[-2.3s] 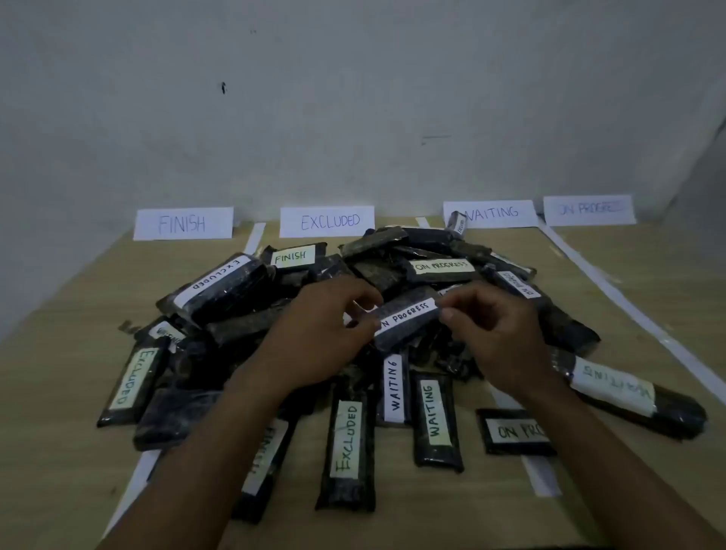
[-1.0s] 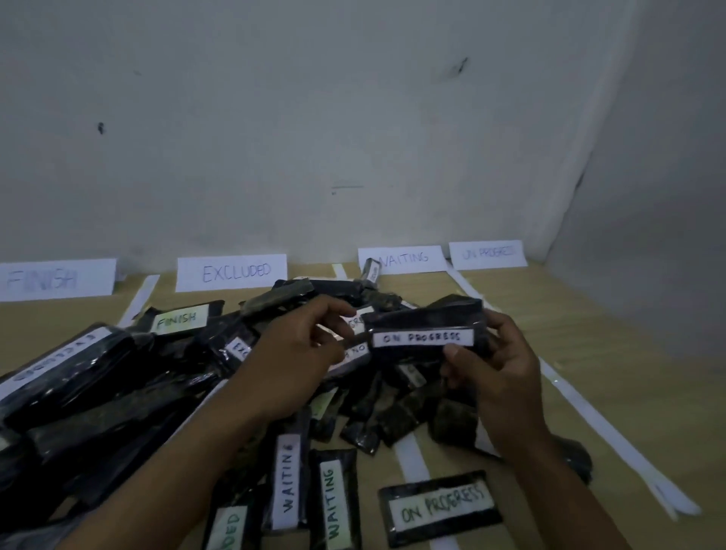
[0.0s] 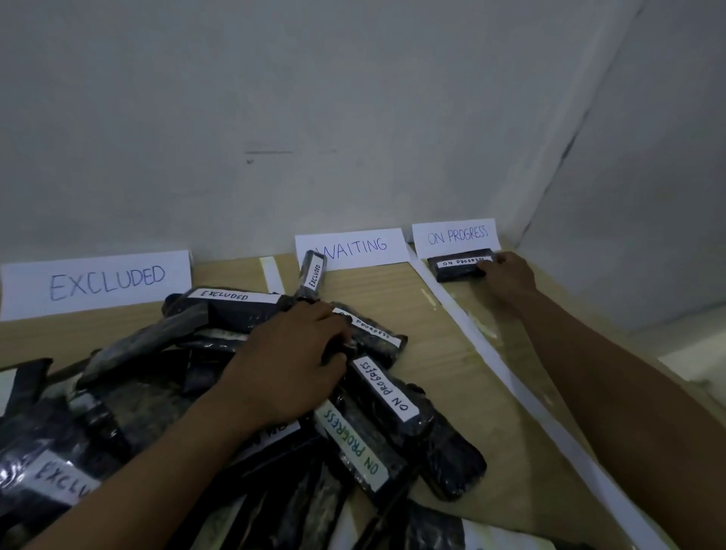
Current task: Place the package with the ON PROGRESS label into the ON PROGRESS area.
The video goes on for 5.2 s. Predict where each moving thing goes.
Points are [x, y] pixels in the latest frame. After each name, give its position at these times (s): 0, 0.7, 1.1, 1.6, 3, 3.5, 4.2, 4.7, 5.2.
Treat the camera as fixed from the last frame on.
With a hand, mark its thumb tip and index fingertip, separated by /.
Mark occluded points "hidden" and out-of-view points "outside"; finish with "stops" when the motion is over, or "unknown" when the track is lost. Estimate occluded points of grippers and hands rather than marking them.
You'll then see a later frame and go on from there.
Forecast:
small mottled package with white ON PROGRESS label: [370, 332] [370, 332] [370, 332] [361, 325] [473, 292] [480, 284] stops
thick black package with white ON PROGRESS label: [388, 392] [388, 392] [388, 392] [388, 392] [388, 392] [388, 392] [388, 392] [405, 364] [524, 301]
left hand: [350, 346]/[354, 336] [346, 347]/[351, 337] [344, 345]/[351, 336] [348, 343]/[350, 334] [358, 347]/[348, 350] [357, 349]/[349, 350] [348, 351]/[348, 345] [339, 339]/[350, 337] [345, 345]/[350, 339]
right hand: [480, 259]/[488, 257] [447, 277]/[459, 261] [439, 271]/[457, 258] [367, 341]/[370, 311] [470, 301]/[486, 286] [478, 296]/[491, 279] [404, 366]/[411, 350] [410, 369]/[411, 344] [513, 308]/[520, 311]

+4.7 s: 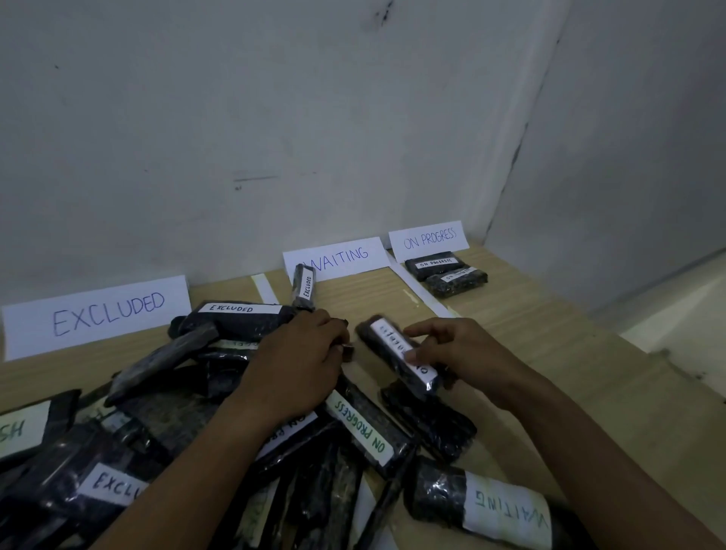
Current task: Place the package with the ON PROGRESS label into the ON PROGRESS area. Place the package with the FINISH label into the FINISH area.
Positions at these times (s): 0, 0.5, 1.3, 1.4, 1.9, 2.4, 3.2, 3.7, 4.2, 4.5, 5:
thick black package with white ON PROGRESS label: [399, 354] [493, 290] [474, 297] stops
slim black package with green ON PROGRESS label: [366, 428] [366, 428] [366, 428] [366, 428] [366, 428] [424, 339] [496, 245] [474, 250] stops
left hand: [341, 338]/[349, 336] [347, 342]/[350, 337] [348, 343]/[351, 334] [348, 343]/[350, 337] [322, 332]/[331, 333] [337, 346]/[347, 347] [425, 317]/[417, 308] [425, 316]/[419, 304] [421, 305]/[421, 303] [373, 363]/[375, 352] outside
right hand: [405, 356]/[402, 335] [484, 297]/[490, 299] [473, 290]/[485, 305] [474, 292]/[488, 303] [375, 404]/[388, 379] [422, 343]/[423, 313] [494, 248]/[509, 240] [473, 245]/[488, 252] [479, 264]/[481, 266] [422, 358]/[428, 360] outside

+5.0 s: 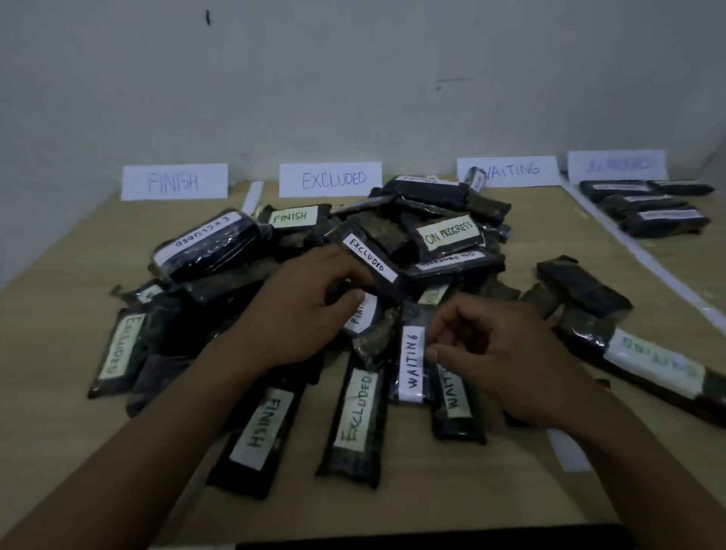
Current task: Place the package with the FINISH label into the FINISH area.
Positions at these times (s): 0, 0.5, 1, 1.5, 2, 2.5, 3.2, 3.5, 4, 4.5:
black package with green FINISH label: [261, 431] [261, 431] [255, 436] [267, 399] [271, 273] [124, 214] [140, 214] [120, 205] stops
left hand: [360, 290]/[370, 283] [338, 285]/[353, 281] [262, 281]/[279, 277] [258, 282]/[271, 275] [261, 262]/[251, 229] [111, 216]/[87, 203] [151, 215]/[139, 212] [155, 216]/[132, 207] [163, 215]/[132, 203] [147, 194]/[155, 191]
right hand: [426, 353]/[431, 343] [355, 412]/[337, 389] [285, 421]/[259, 397] [311, 399]/[299, 366] [306, 262]/[307, 237] [284, 308]/[281, 299] [289, 304]/[287, 296] [289, 304]/[286, 295] [289, 302]/[285, 295] [319, 304]/[267, 277]

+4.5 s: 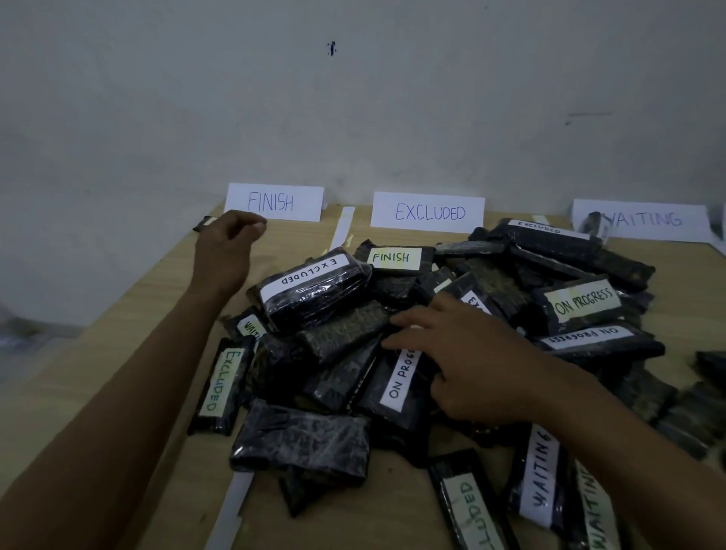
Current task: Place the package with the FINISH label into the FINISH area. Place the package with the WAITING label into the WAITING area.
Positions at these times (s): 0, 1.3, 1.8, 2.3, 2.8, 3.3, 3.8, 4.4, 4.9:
wide black package with white ON PROGRESS label: [400, 380] [396, 355] outside outside outside outside stops
left hand: [259, 225]/[266, 222] [358, 258]/[373, 256] [611, 264]/[631, 264] outside outside outside [689, 378]/[689, 360] [695, 379]/[694, 364] [677, 370]/[686, 358]
right hand: [431, 374]/[374, 333] [438, 355]/[404, 333] outside outside outside outside outside outside outside

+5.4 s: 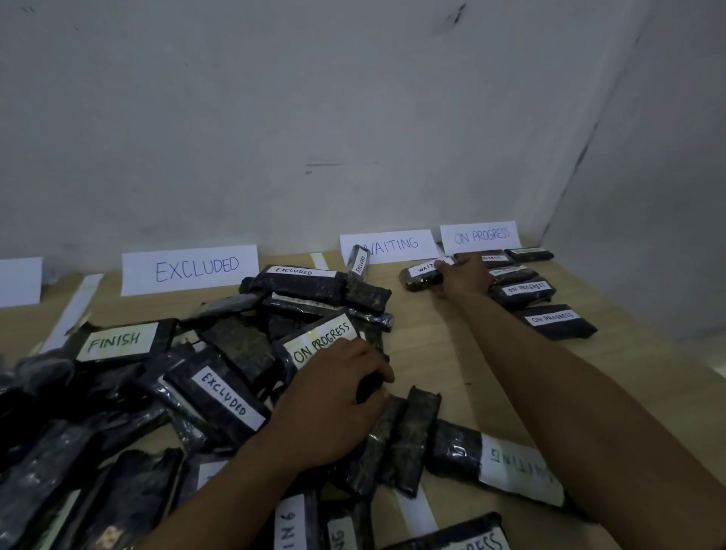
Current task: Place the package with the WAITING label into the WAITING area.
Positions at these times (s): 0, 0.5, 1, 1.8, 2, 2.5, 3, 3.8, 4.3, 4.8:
short black package with green ON PROGRESS label: [320, 341] [320, 341] [320, 341] [321, 339] [350, 308] [599, 307] [583, 355] [590, 362] stops
black roll package with green WAITING label: [513, 467] [513, 467] [513, 467] [513, 467] [513, 467] [513, 467] [513, 467] [513, 465] [484, 299] [432, 294]
left hand: [387, 387]/[395, 377] [387, 384]/[394, 376] [388, 385]/[394, 377] [386, 389]/[390, 382] [386, 390]/[391, 383] [413, 394]/[418, 383] [467, 410]/[465, 406] [422, 379]/[424, 371] [356, 362]/[351, 362] [354, 360]/[350, 363]
right hand: [433, 258]/[453, 260] [413, 281]/[427, 268] [416, 280]/[422, 265] [353, 332]/[336, 314] [376, 315]/[383, 293] [615, 293]/[614, 292] [598, 338]/[616, 342] [513, 476]/[487, 406] [480, 304]/[486, 294] [435, 274]/[462, 275]

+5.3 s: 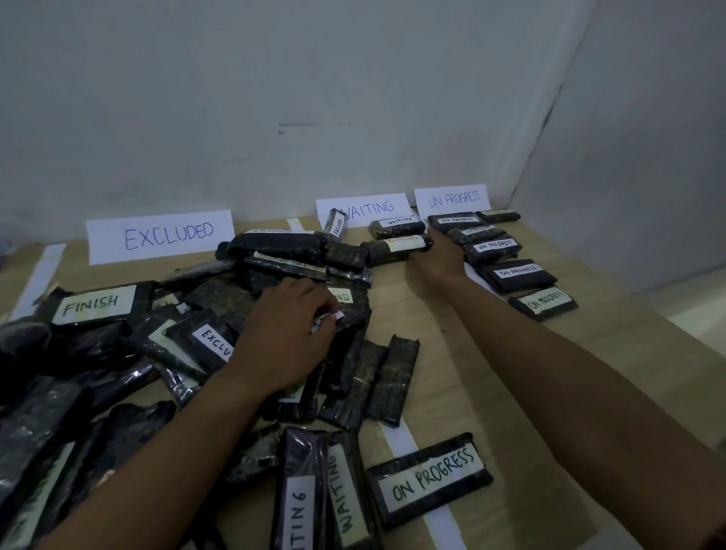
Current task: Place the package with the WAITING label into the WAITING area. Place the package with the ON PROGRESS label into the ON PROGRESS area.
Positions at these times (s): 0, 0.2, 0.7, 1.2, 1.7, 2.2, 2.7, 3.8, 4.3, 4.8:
flat black package with large green ON PROGRESS label: [429, 477] [429, 477] [435, 479] [542, 335] [584, 327] [578, 332] [569, 340] [581, 335] stops
flat black package with green WAITING label: [348, 491] [348, 491] [348, 491] [348, 491] [348, 491] [348, 491] [348, 491] [391, 386] [430, 281] [422, 282]
left hand: [337, 311]/[333, 314] [335, 313]/[333, 314] [349, 328]/[352, 323] [355, 340]/[359, 320] [352, 341]/[358, 319] [352, 339]/[357, 317] [351, 334]/[358, 316] [301, 375]/[306, 365] stops
right hand: [416, 253]/[413, 235] [405, 270]/[411, 260] [441, 499]/[422, 435] [534, 355]/[556, 336] [601, 322]/[593, 312] [564, 332]/[568, 327] [531, 335]/[537, 331] [420, 385]/[398, 326] [439, 274]/[452, 265] [420, 288]/[423, 277]

